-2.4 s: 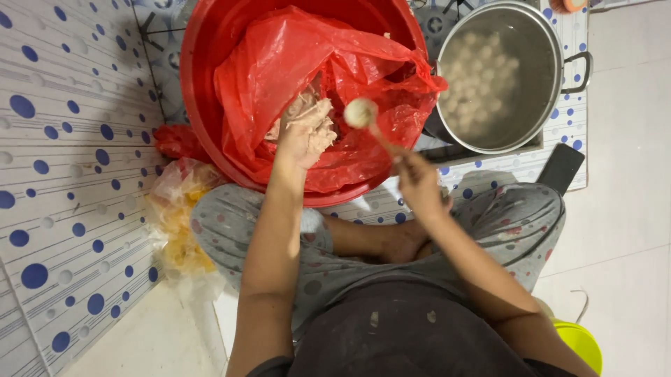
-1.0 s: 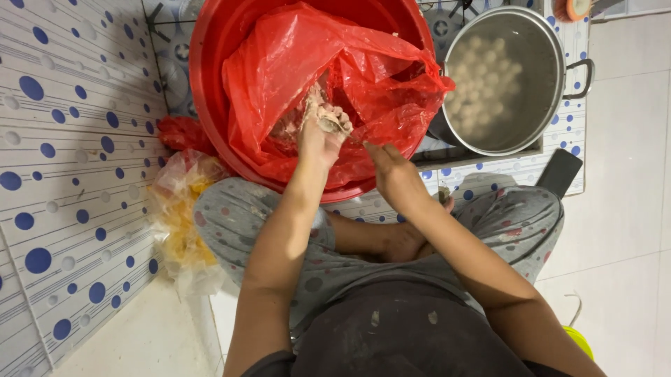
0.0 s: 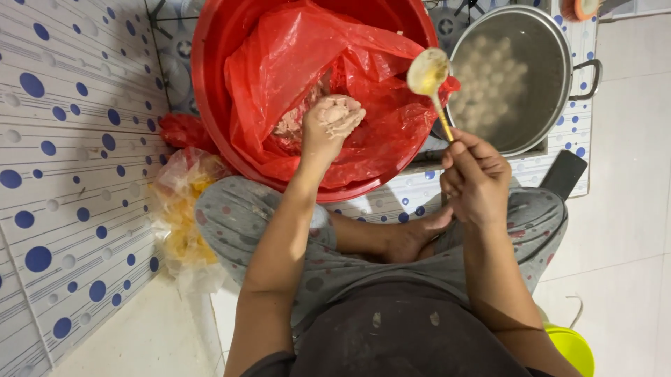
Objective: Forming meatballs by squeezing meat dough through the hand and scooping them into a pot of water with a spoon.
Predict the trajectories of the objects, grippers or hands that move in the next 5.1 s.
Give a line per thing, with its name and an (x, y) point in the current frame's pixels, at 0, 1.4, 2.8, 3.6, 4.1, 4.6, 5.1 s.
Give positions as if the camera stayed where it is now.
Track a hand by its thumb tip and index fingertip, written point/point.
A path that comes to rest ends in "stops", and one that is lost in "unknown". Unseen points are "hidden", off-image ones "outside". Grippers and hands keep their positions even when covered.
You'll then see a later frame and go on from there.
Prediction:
gold metal spoon: (435, 97) (375, 110) (505, 95) (520, 114) (520, 115) (386, 152) (410, 144)
handful of pink meat dough: (338, 112) (336, 115) (315, 109) (325, 127) (342, 97) (319, 109) (335, 111)
left hand: (346, 103)/(346, 100) (359, 125)/(347, 110) (319, 121)/(312, 113) (331, 143)/(330, 142) (343, 110)/(326, 122) (297, 85)/(313, 85) (348, 88)/(346, 90)
right hand: (457, 146)/(450, 130) (416, 152)/(403, 136) (521, 129)/(517, 112) (529, 142)/(526, 132) (531, 144)/(528, 132) (418, 179)/(412, 168) (437, 173)/(431, 160)

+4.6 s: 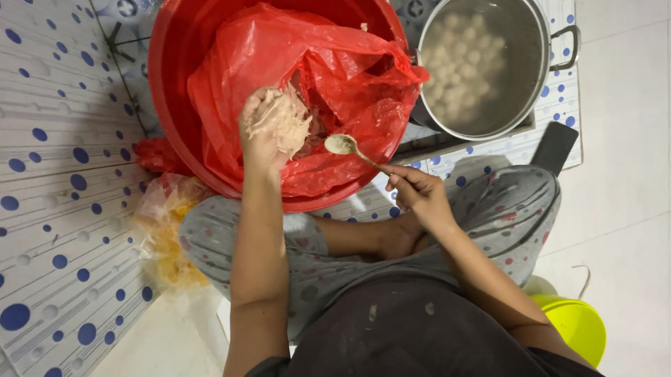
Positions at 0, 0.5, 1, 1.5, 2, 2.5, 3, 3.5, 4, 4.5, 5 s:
gold metal spoon: (359, 154) (382, 143) (384, 138) (385, 137) (386, 136) (390, 110) (325, 110) (438, 91) (473, 65) (480, 68) (480, 87)
handful of pink meat dough: (283, 120) (298, 121) (304, 119) (300, 119) (297, 108) (302, 102) (305, 113) (298, 112) (289, 109) (297, 116) (290, 116)
pale round meatball: hidden hidden (295, 101) (291, 105) (295, 101) (300, 101) (305, 101) (421, 71) (443, 61) (457, 54) hidden
left hand: (256, 99)/(272, 97) (308, 96)/(306, 97) (321, 103)/(309, 108) (319, 104)/(304, 117) (322, 98)/(306, 101) (331, 104)/(318, 89) (326, 106)/(321, 109) (314, 113)/(296, 97) (305, 133)/(295, 108) (311, 108)/(304, 100) (294, 101)/(283, 94)
right hand: (394, 178)/(386, 167) (413, 170)/(405, 157) (411, 167)/(406, 154) (413, 164)/(407, 153) (413, 164)/(406, 153) (421, 149)/(415, 133) (369, 143)/(351, 127) (463, 126)/(458, 113) (482, 91)/(480, 80) (494, 88)/(489, 82) (500, 111)/(493, 104)

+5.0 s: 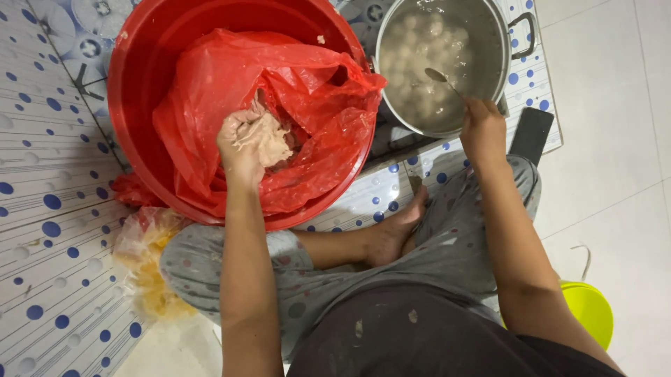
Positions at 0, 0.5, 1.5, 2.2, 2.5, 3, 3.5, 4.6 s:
gold metal spoon: (449, 85) (447, 94) (429, 81) (428, 83) (425, 84) (425, 86) (346, 106) (425, 92)
handful of pink meat dough: (262, 137) (262, 134) (266, 136) (268, 131) (266, 133) (265, 124) stops
pale round meatball: hidden hidden hidden hidden (257, 126) (262, 123) hidden (405, 76)
left hand: (265, 122)/(252, 117) (247, 110)/(261, 121) (275, 115)/(279, 124) (278, 118)/(277, 114) (288, 121)/(275, 122) (292, 118)/(281, 114) (276, 115)/(279, 108) (292, 140)/(268, 116)
right hand: (472, 106)/(465, 100) (465, 125)/(461, 115) (451, 118)/(444, 106) (449, 118)/(443, 107) (445, 118)/(439, 108) (446, 122)/(440, 111) (387, 140)/(375, 127) (447, 121)/(441, 111)

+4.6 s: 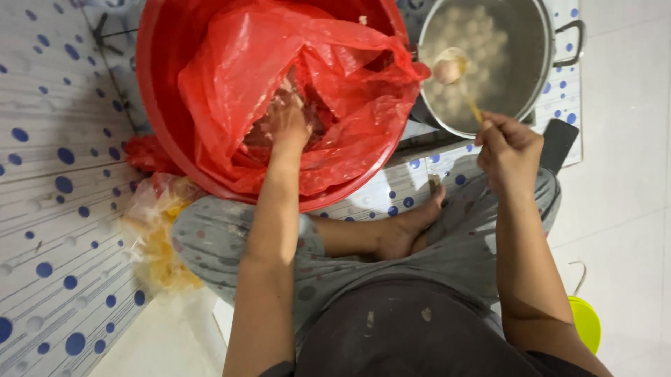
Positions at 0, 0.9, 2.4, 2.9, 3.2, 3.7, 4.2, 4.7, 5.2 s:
gold metal spoon: (464, 91) (432, 144) (395, 132) (395, 124) (344, 114) (327, 118) (468, 96) (538, 71) (584, 146)
handful of pink meat dough: (289, 105) (290, 110) (292, 115) (289, 115) (297, 114) (296, 109) (286, 107) (283, 108) (263, 108)
pale round meatball: hidden hidden hidden hidden (291, 109) (310, 110) (454, 80) hidden hidden
left hand: (312, 124)/(291, 96) (289, 104)/(289, 107) (317, 108)/(307, 95) (299, 96)/(306, 100) (325, 112)/(312, 104) (317, 112)/(316, 113) (309, 123)/(293, 109) (299, 130)/(290, 130) (253, 83)/(253, 90)
right hand: (483, 123)/(478, 112) (452, 176)/(448, 166) (422, 167)/(414, 153) (421, 160)/(414, 146) (388, 154)/(373, 138) (362, 146)/(350, 137) (485, 127)/(480, 116) (539, 113)/(542, 99) (584, 185)/(582, 173)

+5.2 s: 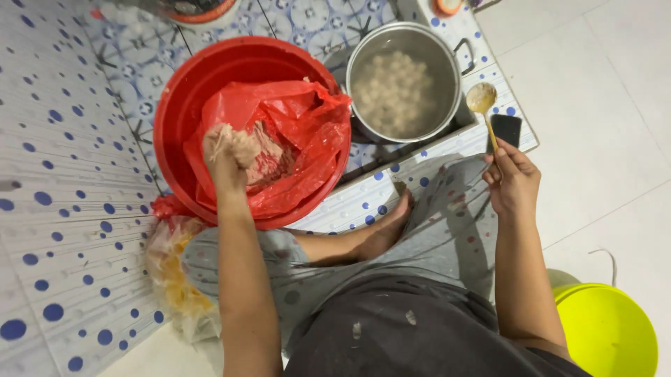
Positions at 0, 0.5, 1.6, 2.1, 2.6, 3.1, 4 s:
gold metal spoon: (486, 118) (609, 162) (573, 142) (479, 143) (456, 147) (262, 83) (286, 111)
handful of pink meat dough: (237, 146) (220, 148) (222, 124) (223, 127) (237, 119) (242, 126) (265, 140)
left hand: (227, 129)/(228, 134) (177, 117)/(189, 109) (224, 105)/(214, 102) (208, 111)/(201, 102) (209, 83)/(217, 97) (263, 113)/(249, 113) (271, 137)/(270, 141)
right hand: (498, 148)/(497, 139) (602, 198)/(605, 188) (561, 173)/(565, 178) (521, 178)/(522, 181) (481, 177)/(476, 182) (305, 97)/(295, 91) (318, 118)/(314, 118)

